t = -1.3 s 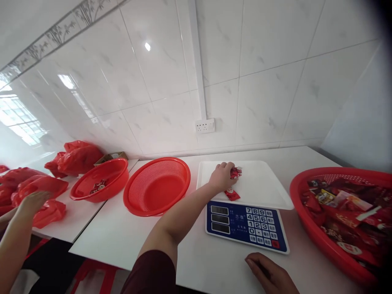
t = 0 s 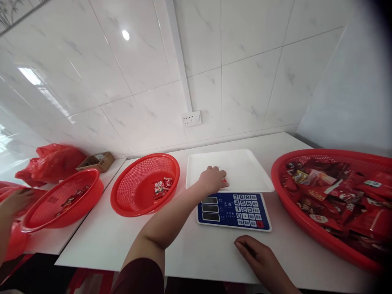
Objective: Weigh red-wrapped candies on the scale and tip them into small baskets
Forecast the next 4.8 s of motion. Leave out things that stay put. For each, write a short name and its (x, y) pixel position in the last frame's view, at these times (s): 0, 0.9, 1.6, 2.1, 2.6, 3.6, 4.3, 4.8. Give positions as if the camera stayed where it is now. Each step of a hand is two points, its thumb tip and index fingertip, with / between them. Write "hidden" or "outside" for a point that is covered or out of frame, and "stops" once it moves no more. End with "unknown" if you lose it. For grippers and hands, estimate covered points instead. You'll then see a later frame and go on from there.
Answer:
pair of red candy packets: (224, 182) hidden (157, 198) stops
shiny red and white candy packet: hidden hidden hidden hidden (331, 195) (244, 167) hidden hidden
left hand: (227, 184)/(225, 179) (182, 174)/(178, 163) (199, 183)/(200, 175) (200, 185)/(203, 178) (200, 186)/(202, 178) (183, 194)/(188, 182) (196, 197)/(201, 187) (195, 198)/(202, 186)
right hand: (236, 242)/(236, 250) (244, 240)/(236, 239) unknown

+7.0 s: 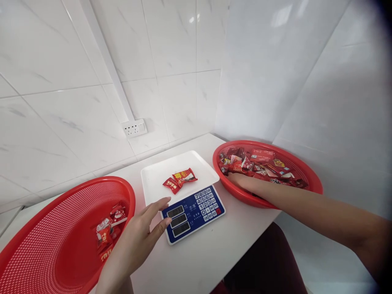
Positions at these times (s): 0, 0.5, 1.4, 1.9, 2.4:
dark red candy packet: hidden hidden (229, 164) (193, 169) (187, 171)
left hand: (167, 217)/(168, 199) (167, 216)/(168, 198) (166, 217)/(168, 199) (166, 225)/(169, 206) (164, 226)/(167, 206)

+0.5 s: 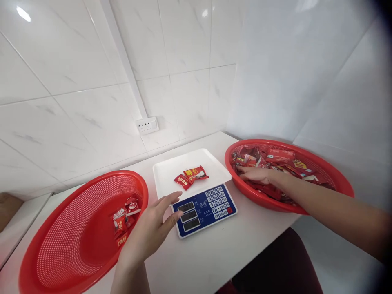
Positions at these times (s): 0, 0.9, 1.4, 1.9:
dark red candy packet: hidden (242, 162) (204, 166) (198, 168)
left hand: (180, 209)/(181, 192) (179, 210)/(181, 194) (180, 218)/(181, 200) (178, 218)/(180, 200)

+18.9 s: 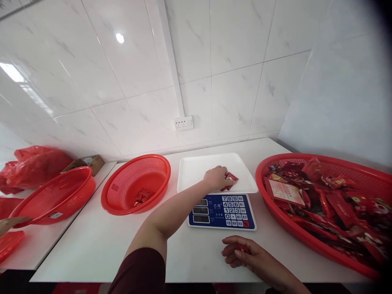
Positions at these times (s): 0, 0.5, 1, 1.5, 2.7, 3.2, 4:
bunch of dark red and white candies: (229, 180) (175, 158) hidden hidden hidden hidden hidden
tiny red candy: (244, 251) (245, 251) (233, 204) (209, 166) stops
pinkish red candy packet: hidden hidden hidden hidden (272, 168) (311, 168) (311, 168)
left hand: (238, 183)/(227, 177) (179, 161)/(176, 160) (194, 216)/(197, 216) (207, 230)/(210, 234) (208, 234)/(211, 237) (212, 237)/(214, 237) (213, 237)/(215, 236)
right hand: (234, 250)/(224, 242) (234, 249)/(223, 242) (225, 203)/(222, 189) (287, 187)/(293, 166) (261, 168)/(259, 161) (343, 191)/(341, 187) (328, 202)/(334, 210)

